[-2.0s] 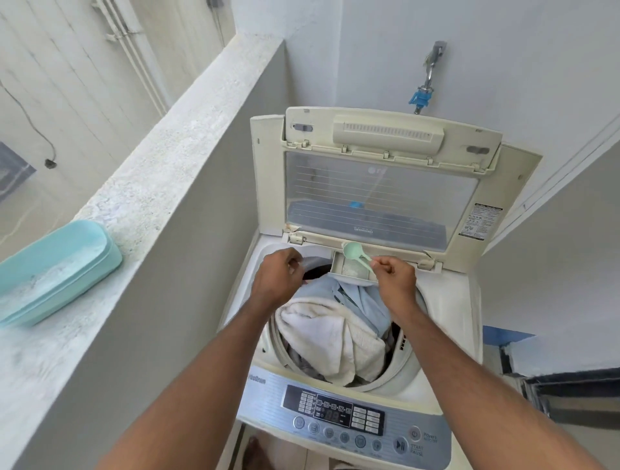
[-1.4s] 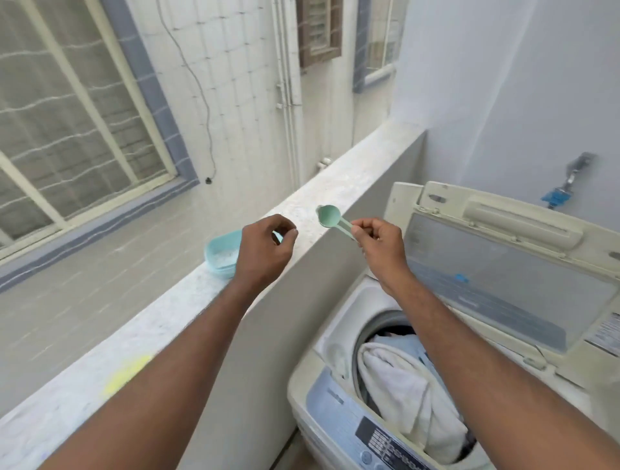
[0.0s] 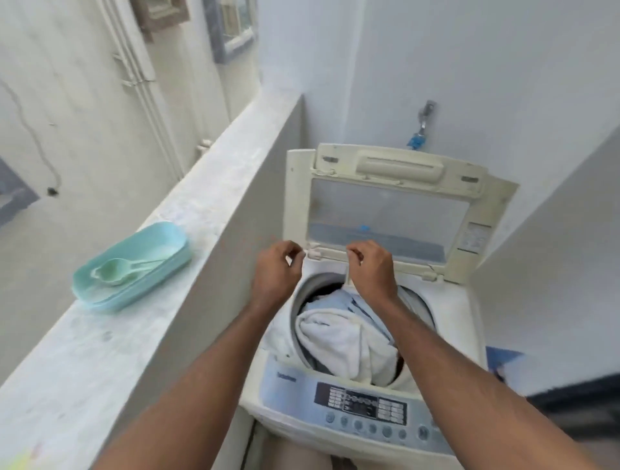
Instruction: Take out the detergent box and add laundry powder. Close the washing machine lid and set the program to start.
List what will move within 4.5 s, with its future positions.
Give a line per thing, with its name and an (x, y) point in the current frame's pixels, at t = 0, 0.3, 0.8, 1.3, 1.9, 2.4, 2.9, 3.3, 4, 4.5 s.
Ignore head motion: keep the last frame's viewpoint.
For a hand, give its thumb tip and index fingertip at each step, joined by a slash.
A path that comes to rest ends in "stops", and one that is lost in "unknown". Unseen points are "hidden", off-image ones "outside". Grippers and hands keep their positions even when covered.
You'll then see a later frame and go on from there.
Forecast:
washing machine lid with window: (389, 211) (389, 211) (389, 211) (389, 211) (389, 211) (389, 211) (389, 211) (389, 211) (391, 214) (375, 262)
left hand: (300, 254)/(300, 255) (337, 300)/(336, 300) (341, 300)/(339, 296) (345, 289)/(345, 287) (348, 273)/(347, 275) (350, 269)/(346, 272) (350, 269)/(349, 272) (360, 195)/(350, 214) (368, 179)/(360, 191) (357, 264)/(346, 282)
right hand: (355, 255)/(349, 253) (396, 307)/(394, 308) (388, 306)/(388, 302) (387, 297)/(387, 295) (387, 283)/(390, 289) (386, 277)/(390, 286) (390, 277)/(395, 282) (416, 189)/(413, 181) (407, 163)/(405, 167) (403, 277)/(398, 271)

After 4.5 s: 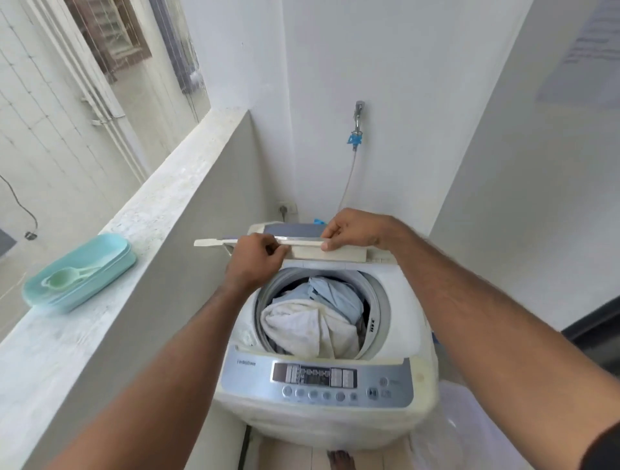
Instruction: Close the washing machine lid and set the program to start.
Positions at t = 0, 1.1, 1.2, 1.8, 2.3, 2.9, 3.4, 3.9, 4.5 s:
washing machine lid with window: (308, 244) (321, 299) stops
left hand: (284, 245)/(273, 261) (291, 364)/(290, 366) (289, 369)/(288, 370) (329, 408)/(328, 409) (322, 405)/(315, 379) (293, 411)/(254, 382) (291, 403)/(256, 386) (291, 404)/(256, 389) (286, 405)/(270, 393)
right hand: (323, 250)/(324, 247) (334, 369)/(326, 338) (330, 373)/(326, 339) (408, 428)/(395, 413) (394, 416)/(388, 382) (407, 417)/(390, 382) (386, 406)/(388, 384) (387, 402)/(385, 377) (391, 405)/(386, 379)

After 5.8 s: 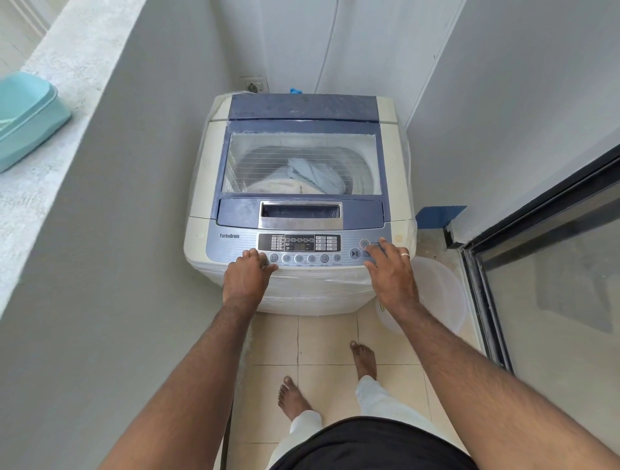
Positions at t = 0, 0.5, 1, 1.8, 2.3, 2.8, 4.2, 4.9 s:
right hand: (372, 259)/(370, 244) (372, 259)/(371, 246) (370, 261)/(368, 241) (372, 260)/(366, 241) (366, 274)/(357, 251) stops

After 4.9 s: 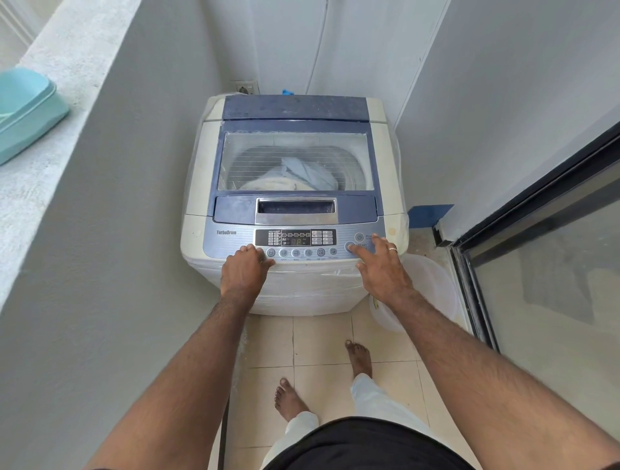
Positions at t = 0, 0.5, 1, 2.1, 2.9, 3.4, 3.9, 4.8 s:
left hand: (272, 258)/(261, 258) (272, 257)/(261, 258) (272, 257)/(261, 258) (272, 257)/(260, 259) (272, 257)/(261, 259) (259, 258)/(255, 261) (251, 259)/(248, 256) (253, 255)/(247, 250)
right hand: (361, 262)/(353, 243) (361, 264)/(352, 244) (361, 264)/(353, 243) (361, 264)/(353, 244) (362, 263)/(353, 244) (365, 260)/(369, 238) stops

